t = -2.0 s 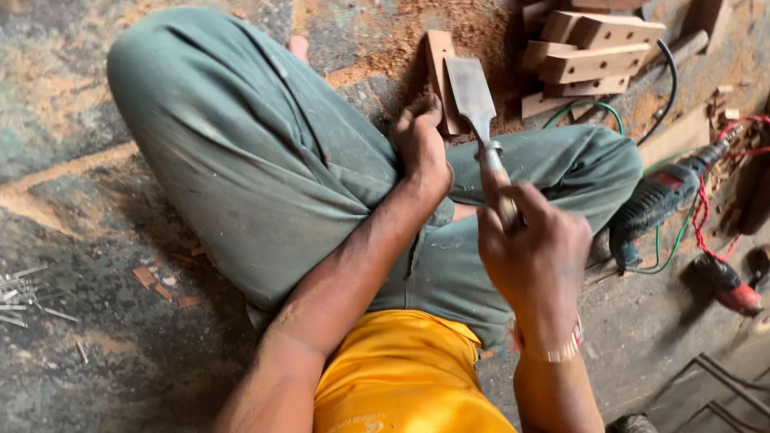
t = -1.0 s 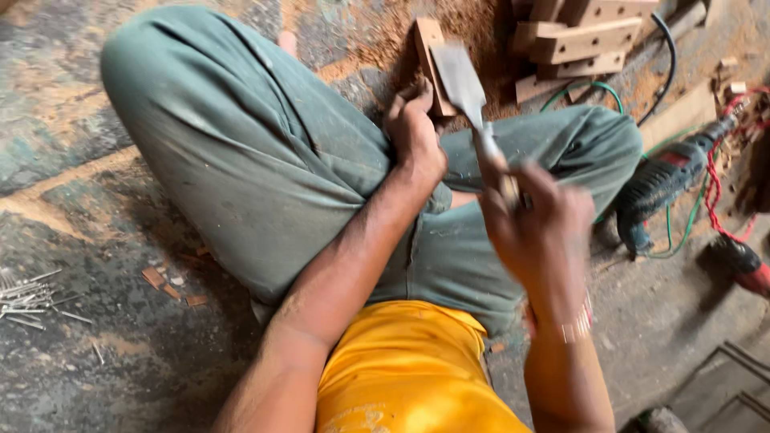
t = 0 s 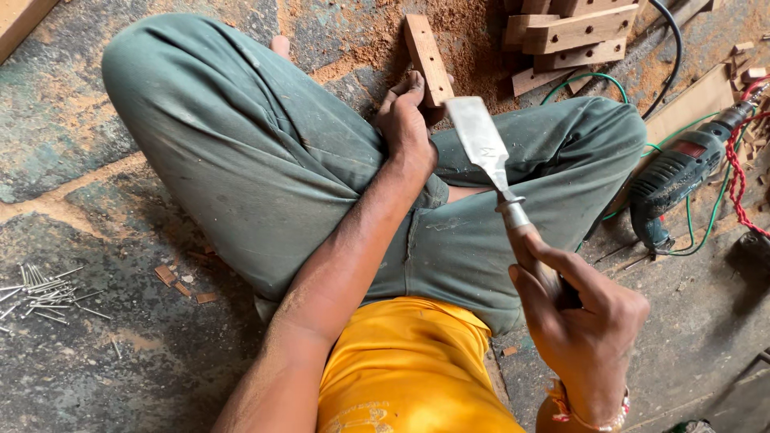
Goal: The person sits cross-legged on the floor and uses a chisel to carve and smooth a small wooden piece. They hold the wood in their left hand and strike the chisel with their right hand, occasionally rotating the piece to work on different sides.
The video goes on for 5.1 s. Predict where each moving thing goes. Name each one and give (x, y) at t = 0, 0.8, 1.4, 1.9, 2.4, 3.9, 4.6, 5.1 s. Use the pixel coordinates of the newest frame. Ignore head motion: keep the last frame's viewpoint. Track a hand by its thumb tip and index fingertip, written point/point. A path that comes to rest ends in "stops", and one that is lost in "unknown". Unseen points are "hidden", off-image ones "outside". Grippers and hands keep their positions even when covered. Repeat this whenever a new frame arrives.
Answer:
wide chisel with wooden handle: (511, 209) (514, 173) (478, 179) (469, 174) (461, 129) (523, 148) (550, 160) (530, 198)
small wooden block with three holes: (428, 60) (429, 75) (426, 66) (425, 60) (421, 66) (477, 34) (466, 69) (445, 76)
left hand: (417, 76)/(420, 71) (429, 71)/(446, 83) (391, 63)/(385, 64) (390, 60)/(390, 61) (390, 66)/(404, 68) (480, 80)/(468, 47) (472, 95)/(450, 77) (438, 91)/(445, 87)
right hand: (517, 260)/(535, 240) (516, 225)/(536, 201) (476, 224)/(484, 212) (464, 209)/(478, 201) (461, 176)/(473, 168) (519, 192)/(535, 172) (541, 203)/(556, 182) (533, 245)/(550, 227)

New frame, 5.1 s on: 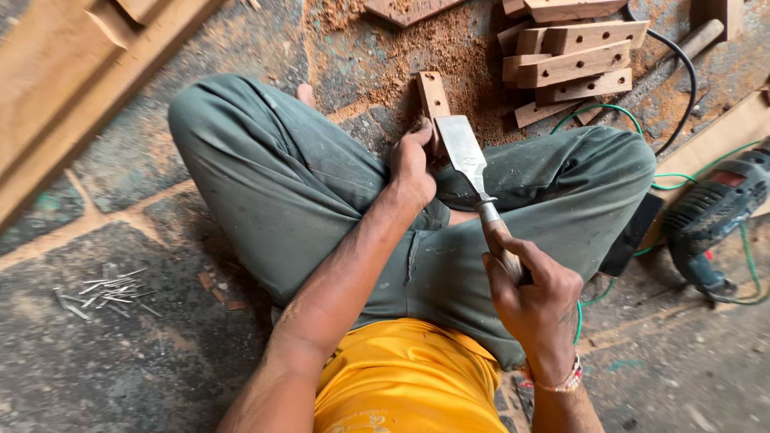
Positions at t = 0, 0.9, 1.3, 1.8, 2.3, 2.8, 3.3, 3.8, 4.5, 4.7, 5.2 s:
wide chisel with wooden handle: (487, 208) (408, 133) (417, 132) (422, 130) (518, 151) (589, 175) (559, 251) (493, 224) (539, 208) (559, 177) (627, 191)
small wooden block with three holes: (433, 108) (419, 106) (420, 106) (420, 107) (424, 43) (468, 23) (483, 64) (480, 93) (443, 92) (446, 98) (442, 89)
left hand: (427, 121)/(435, 118) (422, 122)/(420, 116) (423, 128)/(420, 120) (416, 119)/(415, 102) (431, 26)/outside (453, 46)/(456, 5) (445, 77)/(475, 68) (453, 130)/(466, 83) (428, 123)/(430, 73) (423, 132)/(426, 88) (414, 107)/(431, 78)
right hand: (491, 254)/(506, 236) (408, 171)/(416, 161) (419, 182)/(429, 171) (428, 176)/(440, 169) (504, 198)/(527, 185) (560, 235)/(612, 191) (592, 230)/(568, 212) (516, 185)/(490, 196) (516, 176)/(518, 190) (547, 185)/(570, 191) (586, 199)/(616, 161)

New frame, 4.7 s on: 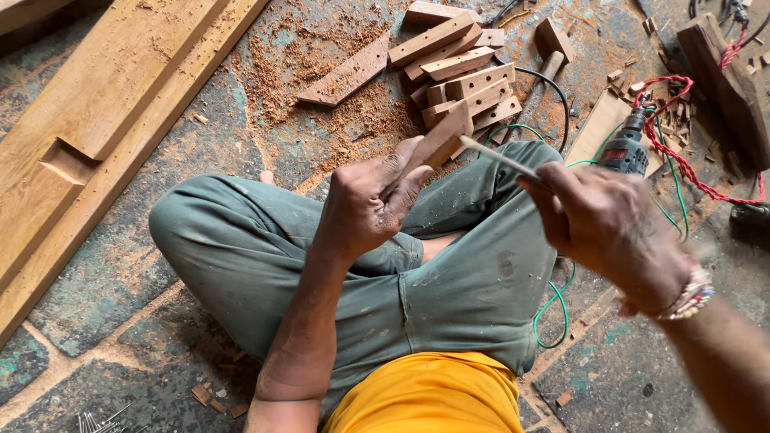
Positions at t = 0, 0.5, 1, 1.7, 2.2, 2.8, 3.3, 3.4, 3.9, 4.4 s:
wide chisel with wooden handle: (539, 180) (596, 174) (568, 184) (566, 172) (552, 197) (507, 228) (485, 236) (486, 237) (503, 228) (574, 187)
small wooden block with three holes: (436, 144) (429, 138) (437, 143) (437, 151) (445, 143) (438, 124) (441, 124) (441, 124) (441, 123) (446, 128)
left hand: (424, 175)/(416, 141) (413, 157)/(415, 133) (419, 162)/(417, 136) (427, 175)/(423, 142) (434, 173)/(429, 138) (431, 147)/(420, 119) (434, 149)/(422, 116) (434, 150)/(421, 118) (432, 153)/(421, 116) (423, 145)/(422, 125)
right hand: (533, 189)/(551, 189) (568, 189)/(577, 155) (549, 219)/(529, 145) (554, 221)/(503, 170) (520, 221)/(499, 164) (539, 197)/(496, 186) (520, 187)/(465, 228) (519, 183)/(467, 247) (530, 180)/(489, 193) (573, 191)/(566, 151)

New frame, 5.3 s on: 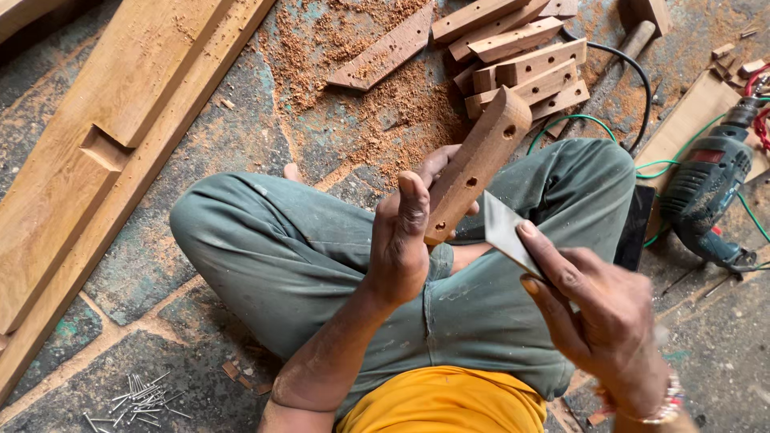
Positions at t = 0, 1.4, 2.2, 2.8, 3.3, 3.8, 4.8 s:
wide chisel with wooden handle: (541, 267) (507, 305) (570, 246) (503, 292) (523, 270) (514, 271) (528, 310)
small wooden block with three holes: (476, 165) (467, 150) (503, 168) (427, 133) (444, 150) (437, 173) (451, 227)
left hand: (405, 180)/(465, 151) (407, 232)/(441, 136) (468, 195)/(485, 158) (413, 160)/(441, 141) (449, 208)/(451, 165) (458, 226)/(455, 192) (472, 225)/(473, 196)
right hand: (528, 279)/(533, 231) (553, 260)/(499, 271) (562, 277)/(544, 219) (518, 267)/(489, 253) (523, 291)/(519, 241) (524, 286)/(516, 239) (565, 258)/(520, 273)

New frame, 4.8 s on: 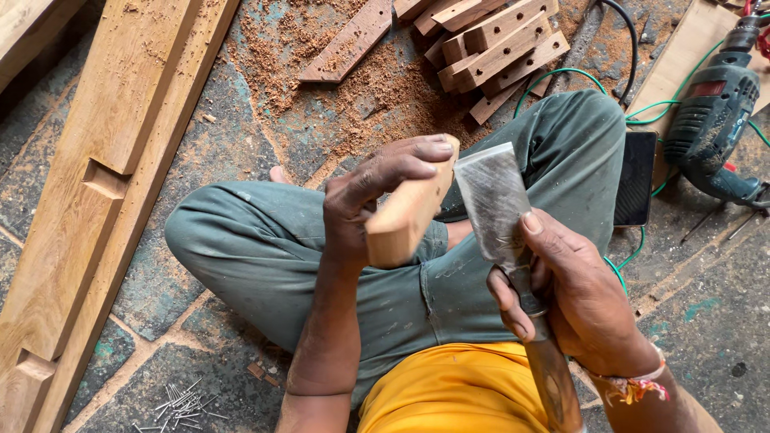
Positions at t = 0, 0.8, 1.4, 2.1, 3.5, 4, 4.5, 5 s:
wide chisel with wooden handle: hidden (396, 256) (546, 271) (528, 301) stops
small wooden block with three holes: (411, 204) (393, 234) (434, 130) (441, 138) (412, 119) (408, 117) (379, 122) (403, 114)
left hand: (433, 200)/(428, 170) (390, 294)/(423, 226) (448, 178)/(429, 137) (416, 143)/(430, 138) (418, 151)/(398, 126) (424, 159)/(399, 128) (346, 137)/(412, 125) (415, 150)/(417, 132)
right hand: (535, 219)/(495, 241) (547, 221)/(526, 218) (548, 262)/(576, 238) (609, 204)/(626, 187) (593, 261)/(612, 235) (570, 268)/(590, 240) (562, 276)/(585, 245) (549, 254)/(577, 223)

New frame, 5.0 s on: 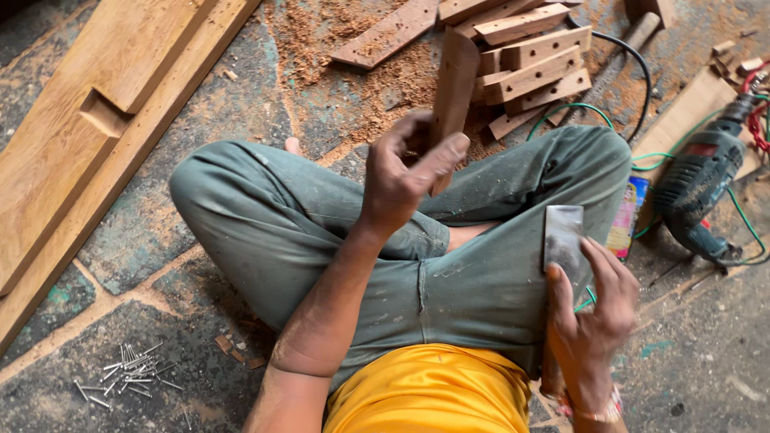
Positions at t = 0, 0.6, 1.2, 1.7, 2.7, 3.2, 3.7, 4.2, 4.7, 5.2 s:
wide chisel with wooden handle: (558, 298) (558, 298) (558, 298) (558, 298) (530, 329) (415, 308) (423, 305) (431, 263) (477, 251) (440, 252)
small wooden block with three holes: (452, 102) (491, 133) (497, 129) (456, 119) (406, 139) (388, 133) (412, 142) (432, 160) (402, 136) (411, 143)
left hand: (460, 139)/(457, 124) (477, 196)/(474, 138) (482, 202)/(473, 133) (453, 137)/(459, 111) (369, 112)/(428, 132) (350, 121)/(405, 123) (391, 136)/(419, 141) (410, 140)/(443, 159) (368, 99)/(417, 127) (380, 106)/(429, 134)
right hand: (552, 266)/(586, 241) (491, 164)/(504, 126) (500, 155)/(510, 118) (500, 202)/(524, 156) (566, 292)/(590, 235) (461, 278)/(472, 220) (459, 268)/(468, 214) (489, 265)/(461, 221) (524, 250)/(516, 206) (480, 249)/(486, 202)

